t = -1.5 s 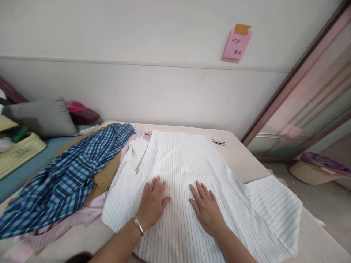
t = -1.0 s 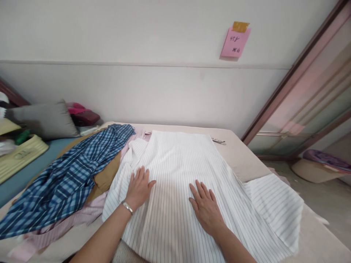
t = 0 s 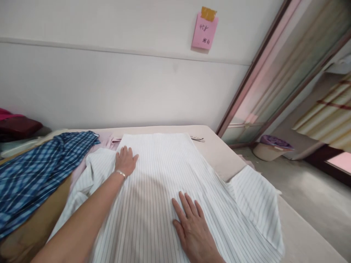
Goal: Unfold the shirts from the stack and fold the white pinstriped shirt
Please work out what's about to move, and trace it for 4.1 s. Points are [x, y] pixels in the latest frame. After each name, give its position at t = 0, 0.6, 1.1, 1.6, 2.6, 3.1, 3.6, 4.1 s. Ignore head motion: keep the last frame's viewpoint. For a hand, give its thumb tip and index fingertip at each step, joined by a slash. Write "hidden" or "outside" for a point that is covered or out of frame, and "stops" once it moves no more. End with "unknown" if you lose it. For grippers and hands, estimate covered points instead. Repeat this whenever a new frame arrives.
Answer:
white pinstriped shirt: [160, 196] [160, 196] [160, 196] [160, 196] [160, 196] [164, 194] [170, 178] [179, 182]
left hand: [135, 156]/[130, 151] [140, 163]/[134, 155] [138, 158]/[131, 152] [135, 146]/[128, 143] [59, 257]/[44, 258] [76, 243]/[85, 230] [99, 259]/[100, 238] outside/[135, 253]
right hand: [175, 220]/[171, 200] [174, 159]/[179, 151] [172, 140]/[179, 137] [174, 142]/[180, 138] [177, 191]/[181, 175] [140, 166]/[146, 165] [113, 155]/[120, 153] [136, 150]/[141, 148]

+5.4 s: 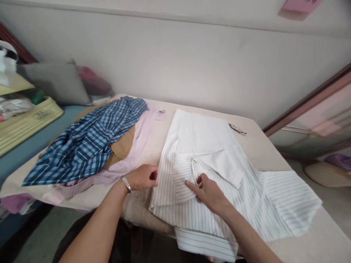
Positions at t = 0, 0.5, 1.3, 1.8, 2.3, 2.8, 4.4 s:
white pinstriped shirt: [208, 179] [206, 178] [209, 172] [208, 174] [212, 179] [215, 171] [205, 161]
left hand: [157, 184]/[156, 182] [162, 188]/[160, 183] [163, 187]/[157, 190] [164, 191]/[158, 190] [168, 188]/[169, 184] [170, 193]/[172, 187] unknown
right hand: [190, 182]/[198, 186] [206, 185]/[207, 182] [204, 196]/[203, 192] [205, 196]/[205, 192] [192, 161]/[198, 163] [183, 142]/[186, 144] [166, 124]/[173, 119]

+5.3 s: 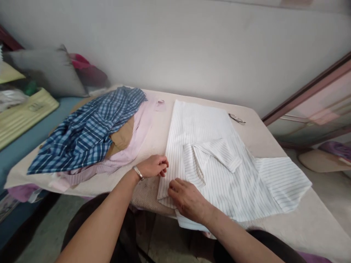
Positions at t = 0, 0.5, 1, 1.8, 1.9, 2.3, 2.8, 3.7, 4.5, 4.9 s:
white pinstriped shirt: [208, 162] [210, 163] [208, 165] [210, 166] [208, 165] [204, 163] [201, 160] [207, 159] stops
left hand: [167, 167]/[168, 169] [177, 167]/[179, 162] [184, 180]/[186, 163] [196, 200]/[200, 181] [195, 201]/[199, 183] [190, 200]/[203, 181] [180, 173]/[185, 171] [167, 181]/[169, 181] [168, 179]/[169, 179] [169, 172]/[170, 172]
right hand: [176, 196]/[173, 198] [198, 171]/[203, 175] [257, 153]/[252, 152] [265, 119]/[261, 117] [239, 105]/[237, 106] [179, 112]/[183, 108] [179, 116]/[180, 110] [180, 197]/[177, 199] [185, 194]/[182, 197] [187, 198]/[183, 198]

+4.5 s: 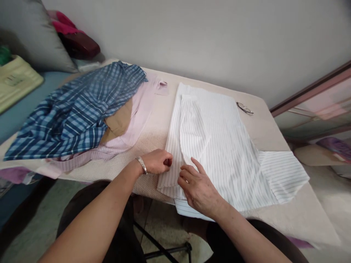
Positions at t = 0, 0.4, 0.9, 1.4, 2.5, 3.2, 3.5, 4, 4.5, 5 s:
white pinstriped shirt: [214, 150] [216, 151] [216, 151] [213, 150] [208, 130] [208, 130] [208, 130] [215, 153] [214, 157] [215, 152]
left hand: [168, 169]/[169, 169] [169, 161]/[170, 162] [177, 157]/[176, 144] [178, 158]/[178, 144] [180, 159]/[179, 145] [183, 161]/[179, 147] [173, 154]/[177, 149] [168, 148]/[172, 149] [176, 153]/[176, 142] [172, 151]/[175, 143]
right hand: [185, 185]/[182, 187] [186, 188]/[182, 188] [182, 136]/[186, 139] [237, 121]/[239, 118] [172, 105]/[176, 103] [172, 92]/[178, 89] [170, 123]/[170, 118] [185, 188]/[178, 190] [187, 189]/[180, 189] [178, 190]/[176, 192]

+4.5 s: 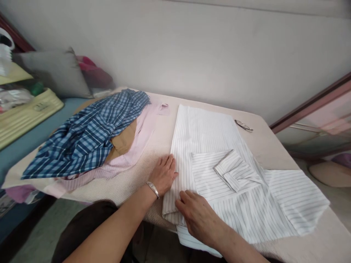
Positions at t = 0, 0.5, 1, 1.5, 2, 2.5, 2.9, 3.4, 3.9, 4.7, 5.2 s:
white pinstriped shirt: [217, 177] [216, 172] [215, 172] [212, 176] [211, 174] [209, 169] [209, 164] [210, 165] [214, 173] stops
left hand: [177, 172]/[178, 161] [173, 170]/[176, 161] [178, 175]/[178, 161] [196, 207]/[198, 188] [194, 217]/[201, 202] [198, 209]/[192, 204] [195, 200]/[194, 200] [192, 212]/[184, 202] [175, 181]/[176, 185] [180, 183]/[177, 187] [184, 166]/[186, 154]
right hand: [189, 214]/[181, 214] [179, 214]/[178, 217] [176, 210]/[180, 210] [232, 172]/[232, 175] [231, 96]/[224, 98] [188, 113]/[189, 112] [187, 115]/[186, 116] [181, 132]/[179, 130] [186, 193]/[187, 194] [187, 193]/[185, 194] [181, 208]/[187, 191]

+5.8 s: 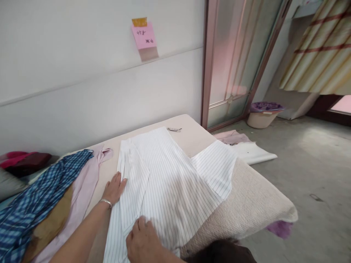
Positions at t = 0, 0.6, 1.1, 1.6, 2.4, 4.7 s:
white pinstriped shirt: [162, 188] [162, 188] [162, 190] [157, 193] [149, 198] [146, 185]
left hand: [124, 180]/[121, 174] [126, 171]/[125, 168] [183, 147]/[183, 149] [190, 228]/[189, 225] [135, 186]/[137, 184] [160, 143]/[158, 139]
right hand: [130, 254]/[131, 231] [137, 235]/[138, 224] [217, 182]/[227, 189] [218, 165]/[226, 164] [168, 217]/[170, 200] unknown

